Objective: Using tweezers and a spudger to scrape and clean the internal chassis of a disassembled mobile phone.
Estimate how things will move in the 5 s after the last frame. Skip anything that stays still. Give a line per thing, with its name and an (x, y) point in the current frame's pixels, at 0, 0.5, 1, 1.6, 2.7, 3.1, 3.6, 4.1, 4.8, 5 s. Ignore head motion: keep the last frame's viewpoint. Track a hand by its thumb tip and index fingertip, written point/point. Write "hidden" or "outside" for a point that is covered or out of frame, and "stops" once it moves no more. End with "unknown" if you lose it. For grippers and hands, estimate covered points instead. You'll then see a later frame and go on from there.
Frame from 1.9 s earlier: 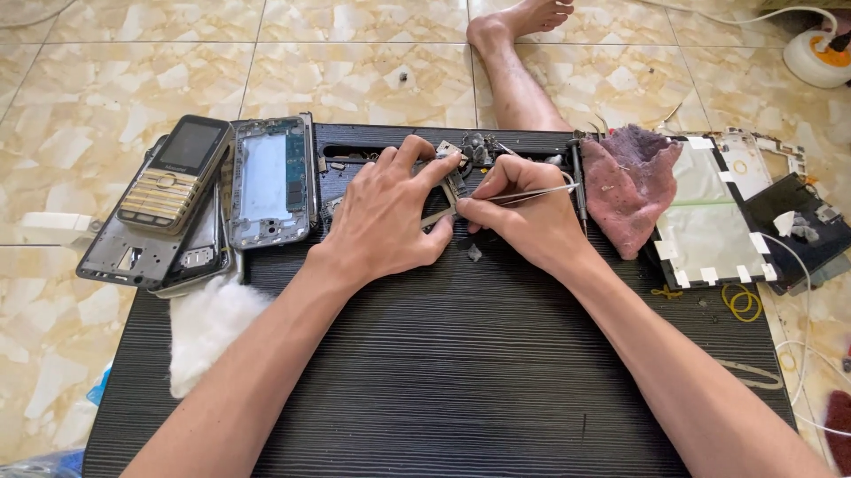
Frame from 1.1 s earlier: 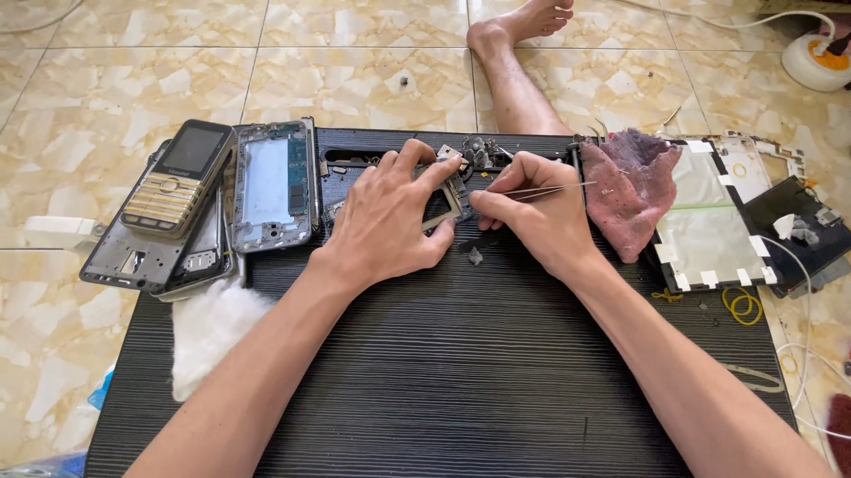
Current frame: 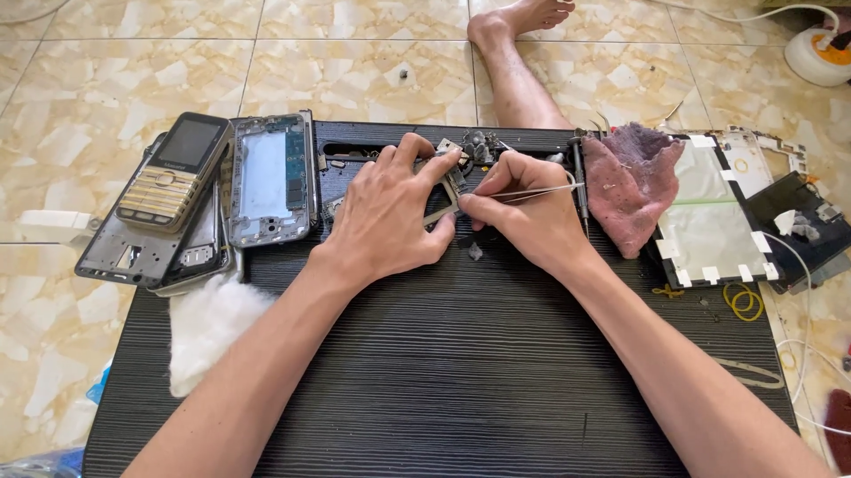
metal tweezers: (524, 194) (524, 192) (522, 193) (521, 193) (541, 186) (526, 191) (523, 192) (522, 190) (541, 183) (543, 186)
right hand: (472, 204)/(484, 200) (475, 202)/(487, 198) (471, 203)/(483, 198) (472, 203)/(484, 200) (483, 193)/(497, 192) (477, 202)/(487, 199) (475, 202)/(485, 200) (473, 202)/(483, 199) (485, 192)/(501, 189) (486, 196)/(500, 195)

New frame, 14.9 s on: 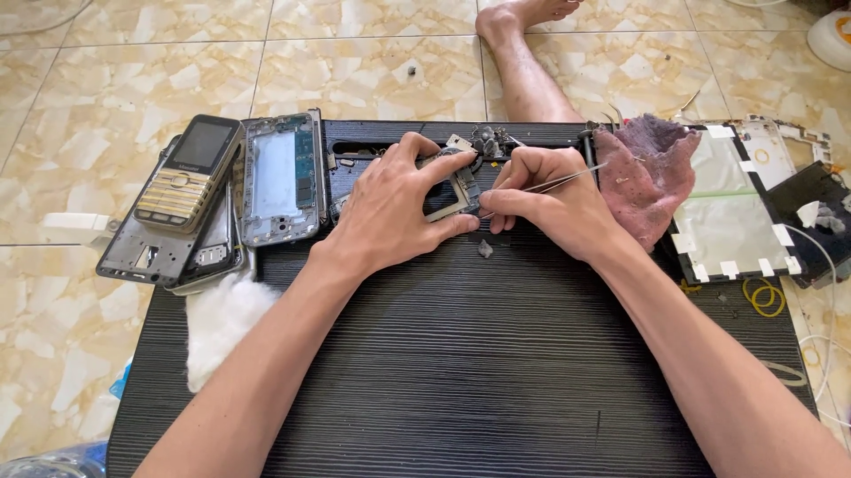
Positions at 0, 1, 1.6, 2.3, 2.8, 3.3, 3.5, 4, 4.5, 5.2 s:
metal tweezers: (541, 186) (541, 188) (540, 183) (541, 181) (545, 176) (543, 175) (543, 176) (541, 176) (554, 171) (544, 176)
right hand: (489, 201)/(508, 206) (486, 202)/(505, 208) (483, 199)/(502, 204) (487, 198)/(504, 204) (491, 185)/(509, 192) (486, 180)/(506, 184) (486, 184)/(505, 189) (486, 183)/(505, 188) (497, 174)/(513, 178) (489, 197)/(501, 191)

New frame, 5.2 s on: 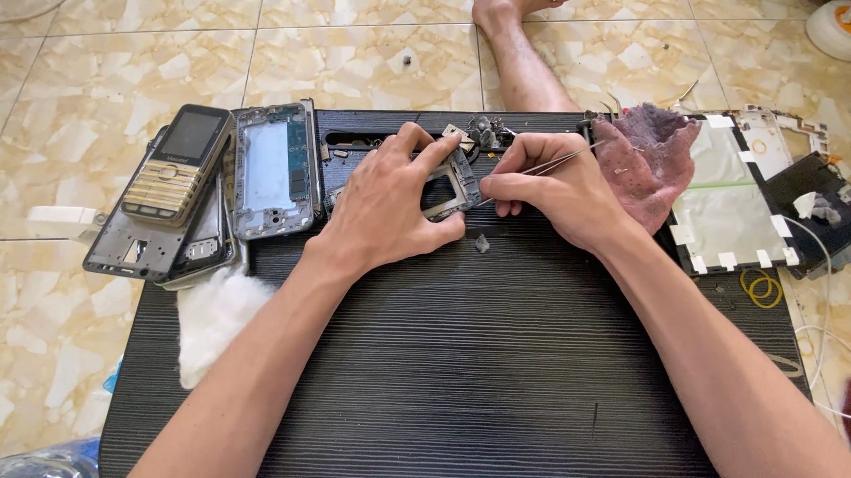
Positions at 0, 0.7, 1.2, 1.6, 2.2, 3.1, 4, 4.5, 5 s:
metal tweezers: (543, 169) (538, 164) (538, 161) (538, 169) (536, 168) (540, 165) (514, 154) (507, 146) (522, 147)
left hand: (468, 216)/(459, 139) (469, 219)/(459, 144) (468, 214)/(459, 143) (460, 213)/(449, 135) (459, 215)/(451, 145) (466, 227)/(458, 139) (464, 242)/(462, 160) (461, 244)/(461, 162) (469, 250)/(461, 155)
right hand: (487, 190)/(499, 184) (483, 186)/(498, 188) (479, 175)/(492, 176) (479, 168)/(494, 172) (479, 168)/(492, 171) (482, 180)/(502, 181) (478, 204)/(486, 192) (466, 203)/(480, 189) (481, 187)/(499, 173)

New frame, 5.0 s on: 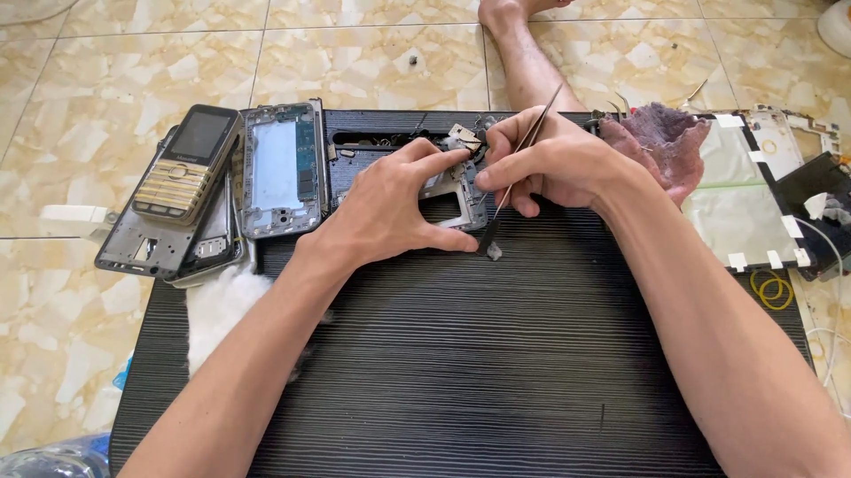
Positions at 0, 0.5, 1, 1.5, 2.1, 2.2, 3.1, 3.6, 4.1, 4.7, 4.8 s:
metal tweezers: (525, 146) (546, 164) (543, 169) (545, 169) (543, 175) stops
left hand: (472, 249)/(465, 154) (466, 233)/(470, 144) (479, 227)/(464, 142) (481, 227)/(466, 143) (477, 225)/(463, 141) stops
right hand: (485, 186)/(502, 172) (484, 183)/(510, 181) (484, 192)/(512, 191) (486, 191)/(515, 194) (485, 193)/(514, 196) (485, 193)/(513, 197) (490, 189)/(520, 197) (489, 189)/(519, 197) (486, 191)/(513, 199) stops

